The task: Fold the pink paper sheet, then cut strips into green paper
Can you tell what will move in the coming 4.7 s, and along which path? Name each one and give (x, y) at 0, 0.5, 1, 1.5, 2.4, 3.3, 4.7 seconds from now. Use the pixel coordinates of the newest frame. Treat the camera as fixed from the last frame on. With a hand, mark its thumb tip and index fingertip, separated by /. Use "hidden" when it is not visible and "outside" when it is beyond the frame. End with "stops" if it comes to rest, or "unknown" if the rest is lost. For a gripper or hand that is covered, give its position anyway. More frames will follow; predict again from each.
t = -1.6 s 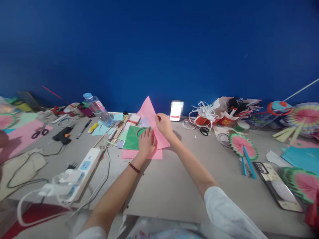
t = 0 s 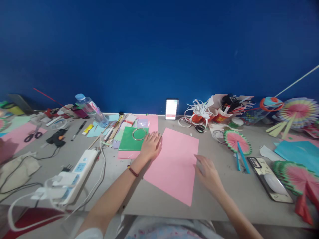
pink paper sheet: (173, 164) (177, 162) (182, 171) (182, 172) (182, 172) (182, 172) (182, 148)
left hand: (160, 143)/(161, 135) (157, 144)/(160, 137) (159, 147)/(160, 138) (161, 148)/(162, 139) (127, 159)/(127, 141) (111, 159)/(122, 153) unknown
right hand: (196, 165)/(193, 156) (190, 184)/(185, 173) (200, 222)/(192, 192) (199, 219)/(191, 193) unknown

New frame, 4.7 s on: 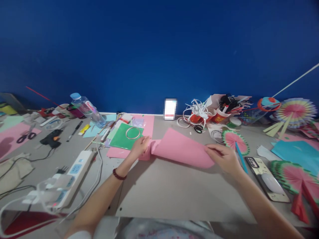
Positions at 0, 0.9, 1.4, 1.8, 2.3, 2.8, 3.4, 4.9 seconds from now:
pink paper sheet: (180, 149) (175, 148) (174, 149) (179, 150) (170, 127) (170, 127) (170, 127) (176, 149)
right hand: (204, 150)/(202, 151) (183, 136)/(183, 138) (182, 137)/(181, 137) (174, 138)/(174, 138) (179, 123)/(177, 123) (170, 131)/(171, 129) (170, 132)/(170, 130) (178, 131)/(177, 135)

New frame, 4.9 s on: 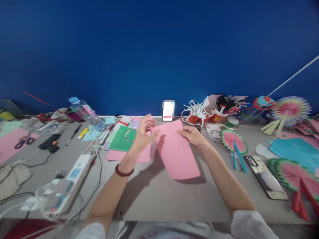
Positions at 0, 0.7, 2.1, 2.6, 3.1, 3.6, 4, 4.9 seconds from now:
pink paper sheet: (175, 150) (173, 170) (175, 173) (175, 173) (175, 174) (176, 175) (176, 175) (174, 165)
left hand: (161, 131)/(154, 117) (167, 139)/(166, 136) (169, 142)/(168, 140) (169, 142)/(168, 140) (169, 142)/(169, 141) (169, 143)/(169, 141) (170, 143)/(169, 141) (168, 140)/(169, 135)
right hand: (177, 132)/(176, 136) (169, 139)/(167, 140) unknown

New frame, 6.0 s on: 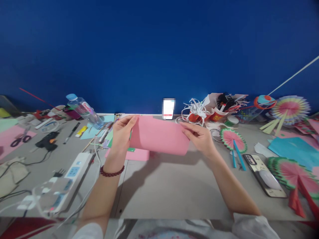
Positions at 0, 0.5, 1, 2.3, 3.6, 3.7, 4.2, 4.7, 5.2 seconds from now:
pink paper sheet: (159, 135) (158, 136) (157, 136) (154, 135) (158, 136) (159, 138) (168, 142) (168, 142) (172, 143)
left hand: (138, 117)/(137, 116) (137, 116)/(135, 116) (134, 116)/(133, 115) (131, 114)/(130, 114) (138, 118)/(136, 117) (141, 119)/(139, 120) (152, 128)/(150, 130) (151, 128)/(150, 130) (155, 132)/(156, 134)
right hand: (183, 130)/(179, 123) (183, 130)/(178, 125) (183, 130)/(183, 127) (186, 132)/(183, 127) (185, 129)/(182, 128) (185, 129)/(183, 128) (186, 131)/(184, 130) (185, 132)/(183, 131) (188, 132)/(185, 133)

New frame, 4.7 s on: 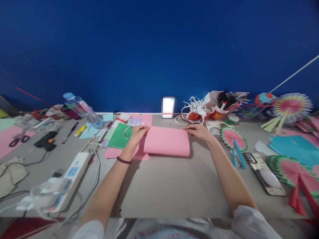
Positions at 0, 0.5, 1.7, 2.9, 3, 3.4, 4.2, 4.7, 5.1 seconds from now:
left hand: (151, 127)/(149, 129) (155, 131)/(155, 133) (156, 133)/(157, 134) (188, 153)/(177, 138) (189, 157)/(176, 140) (190, 169)/(178, 146) (189, 180)/(185, 153) (187, 179)/(182, 153) (187, 178)/(184, 154)
right hand: (185, 131)/(183, 130) (188, 131)/(185, 132) (171, 132)/(178, 130) unknown

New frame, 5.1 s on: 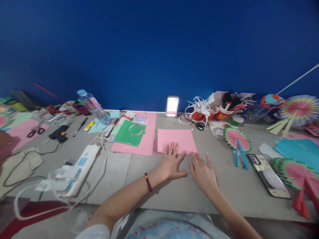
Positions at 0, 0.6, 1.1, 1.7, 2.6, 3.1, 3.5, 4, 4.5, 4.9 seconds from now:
pink paper sheet: (176, 141) (176, 141) (176, 141) (176, 141) (176, 141) (175, 144) (174, 145) (177, 138) (169, 159) (170, 163)
left hand: (189, 174)/(187, 151) (188, 174)/(187, 151) (188, 174)/(186, 151) (188, 174)/(187, 150) (169, 172)/(160, 150) (175, 162)/(174, 152) (176, 158)/(177, 158) (168, 141)/(166, 141) (159, 150)/(160, 147) (160, 150)/(163, 148)
right hand: (191, 162)/(189, 154) (190, 163)/(188, 154) (195, 163)/(193, 155) (187, 159)/(186, 148) (186, 159)/(186, 148) (188, 157)/(185, 151) (189, 156)/(185, 155) (217, 134)/(204, 131) (180, 143)/(176, 142) (182, 142)/(180, 143)

